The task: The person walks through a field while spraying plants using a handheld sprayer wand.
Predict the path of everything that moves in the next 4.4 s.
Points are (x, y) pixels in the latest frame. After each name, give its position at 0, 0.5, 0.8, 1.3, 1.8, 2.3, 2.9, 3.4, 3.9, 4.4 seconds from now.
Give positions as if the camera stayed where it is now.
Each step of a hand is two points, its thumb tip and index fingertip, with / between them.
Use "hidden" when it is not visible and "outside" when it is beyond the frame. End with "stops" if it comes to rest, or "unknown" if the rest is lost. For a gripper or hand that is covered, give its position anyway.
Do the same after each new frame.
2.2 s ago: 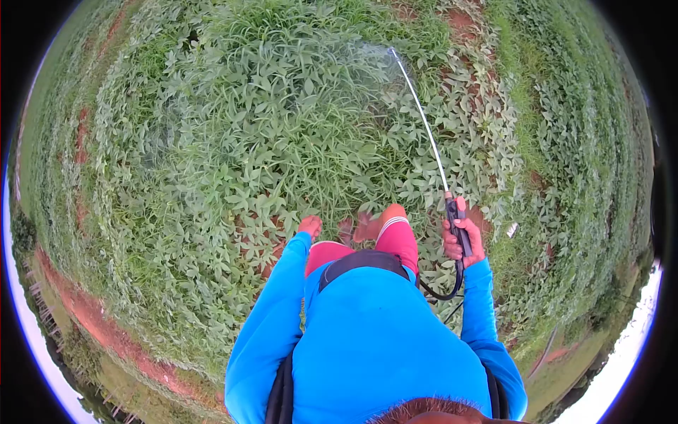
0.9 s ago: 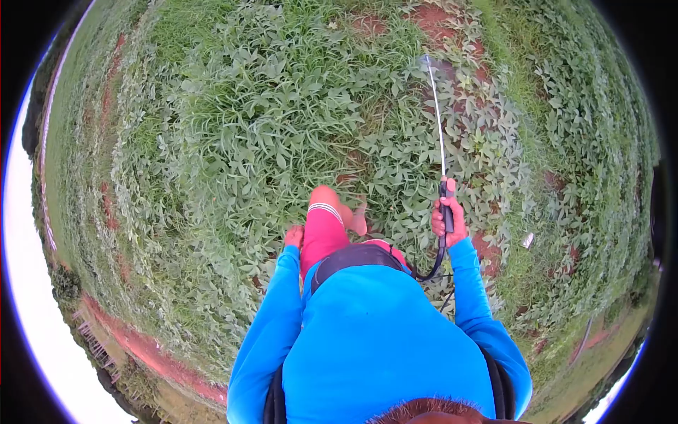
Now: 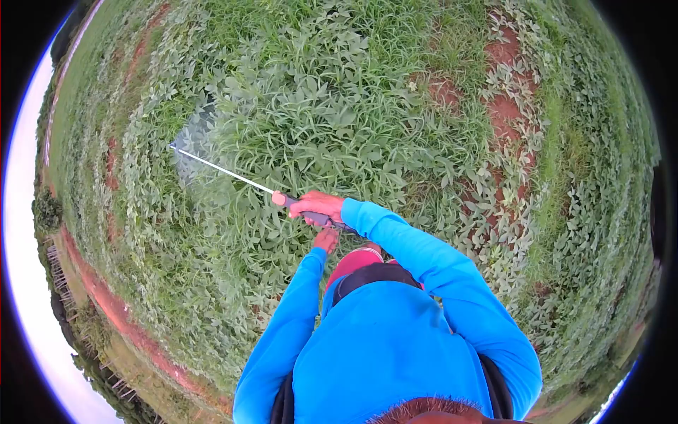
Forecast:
metal sprayer wand with black handle: (255, 184) (353, 111) (458, 163) (559, 191) (586, 159) (517, 67) outside outside outside (543, 18)
left hand: (334, 230)/(337, 234) (341, 215)/(344, 220) (360, 201)/(361, 208) (406, 142)/(405, 149) (413, 107)/(413, 114) (399, 101)/(394, 108) (406, 57)/(406, 62) (380, 32)/(382, 39) (412, 23)/(413, 29) (428, 6)/(428, 9)
right hand: (292, 212)/(299, 218) (390, 167)/(391, 172) (492, 237)/(488, 240) (564, 249)/(557, 252) (585, 193)/(578, 194) (544, 112)/(541, 119) outside outside outside (566, 38)/(562, 40)

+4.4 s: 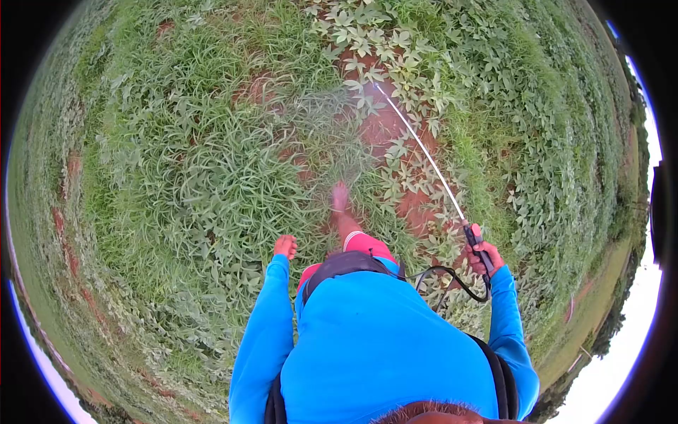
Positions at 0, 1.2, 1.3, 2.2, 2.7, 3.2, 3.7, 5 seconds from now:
metal sprayer wand with black handle: (441, 177) (334, 61) (290, 59) (96, 103) (164, 47) outside outside outside
left hand: (290, 236)/(294, 239) (250, 164)/(254, 166) (242, 148)/(248, 151) (193, 164)/(200, 168) (208, 122)/(213, 125) (211, 97)/(213, 100) (220, 32)/(224, 37) (187, 21)/(191, 23)
right hand: (478, 247)/(472, 250) (399, 100)/(396, 111) (356, 78)/(357, 89) (107, 105)/(116, 106) (198, 21)/(202, 27) outside outside outside

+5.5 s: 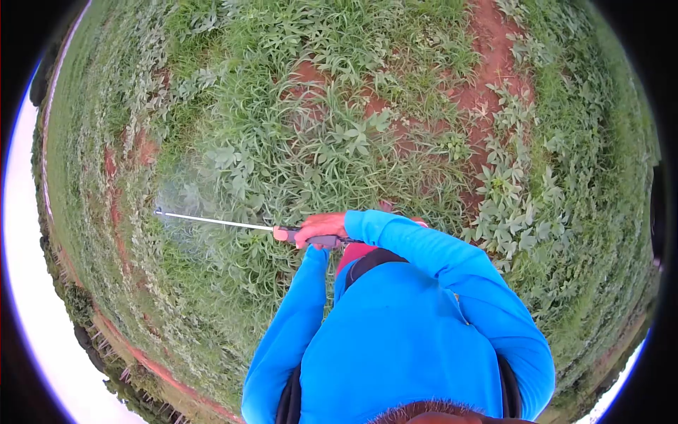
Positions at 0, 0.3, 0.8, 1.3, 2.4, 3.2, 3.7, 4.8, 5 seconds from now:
metal sprayer wand with black handle: (251, 226) (296, 145) (481, 117) (574, 174) (527, 11) outside outside outside hidden
left hand: (331, 225)/(334, 231) (343, 211)/(346, 213) (374, 163)/(374, 168) (411, 95)/(411, 103) (389, 18)/(391, 23) (367, 12)/(371, 18) (377, 19)/(380, 23) outside outside
right hand: (305, 244)/(306, 246) (328, 185)/(337, 190) (513, 185)/(506, 189) (572, 225)/(565, 226) (552, 46)/(544, 48) outside outside outside outside

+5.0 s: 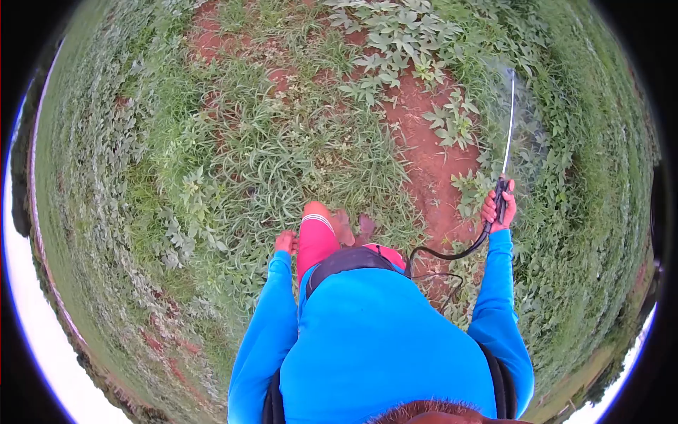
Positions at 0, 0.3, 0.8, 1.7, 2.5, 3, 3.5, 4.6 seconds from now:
metal sprayer wand with black handle: (509, 146) (393, 122) (193, 177) (208, 88) outside outside outside outside
left hand: (290, 231)/(295, 234) (293, 218)/(297, 220) (263, 180)/(267, 183) (252, 153)/(256, 157) (265, 73)/(268, 77) (245, 60)/(249, 65) (249, 48)/(252, 52) (228, 25)/(231, 27)
right hand: (506, 193)/(495, 196) (427, 189)/(422, 196) (235, 161)/(244, 166) (237, 88)/(242, 94) (455, 23)/(447, 29) outside outside outside

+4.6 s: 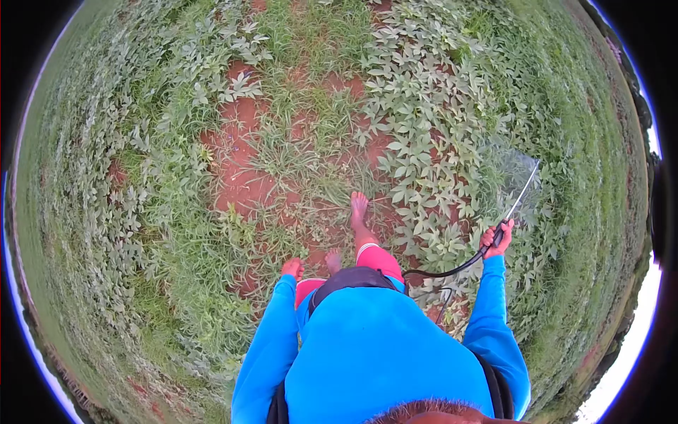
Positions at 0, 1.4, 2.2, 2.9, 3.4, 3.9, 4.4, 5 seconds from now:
metal sprayer wand with black handle: (516, 205) (173, 202) (154, 97) (304, 51) (448, 30) (478, 24) outside outside
left hand: (299, 259)/(301, 262) (254, 249)/(262, 252) (246, 248)/(251, 247) (245, 170)/(250, 175) (283, 100)/(286, 105) (273, 85)/(276, 91) (282, 61)/(283, 65) (271, 31)/(274, 34)
right hand: (505, 224)/(496, 229) (212, 195)/(222, 198) (175, 101)/(181, 106) (355, 68)/(353, 77) (473, 62)/(468, 67) (477, 36)/(473, 42) outside outside

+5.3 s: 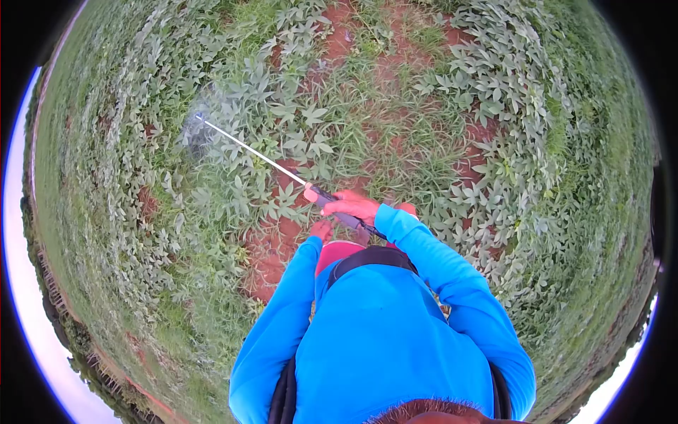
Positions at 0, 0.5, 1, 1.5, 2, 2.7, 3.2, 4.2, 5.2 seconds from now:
metal sprayer wand with black handle: (284, 171) (439, 95) (562, 128) (556, 134) (431, 143) (290, 38) outside (518, 5) outside
left hand: (330, 222)/(333, 226) (347, 181)/(348, 187) (371, 143)/(373, 151) (371, 148)/(372, 154) (363, 169)/(364, 175) (329, 184)/(333, 190) (314, 103)/(320, 109) (333, 61)/(334, 66) outside/(366, 2)
right hand: (327, 209)/(326, 212) (457, 150)/(453, 156) (552, 146)/(546, 150) (548, 157)/(543, 162) (514, 168)/(511, 171) (333, 57)/(339, 66) (301, 1)/(307, 14) (533, 31)/(524, 32) outside

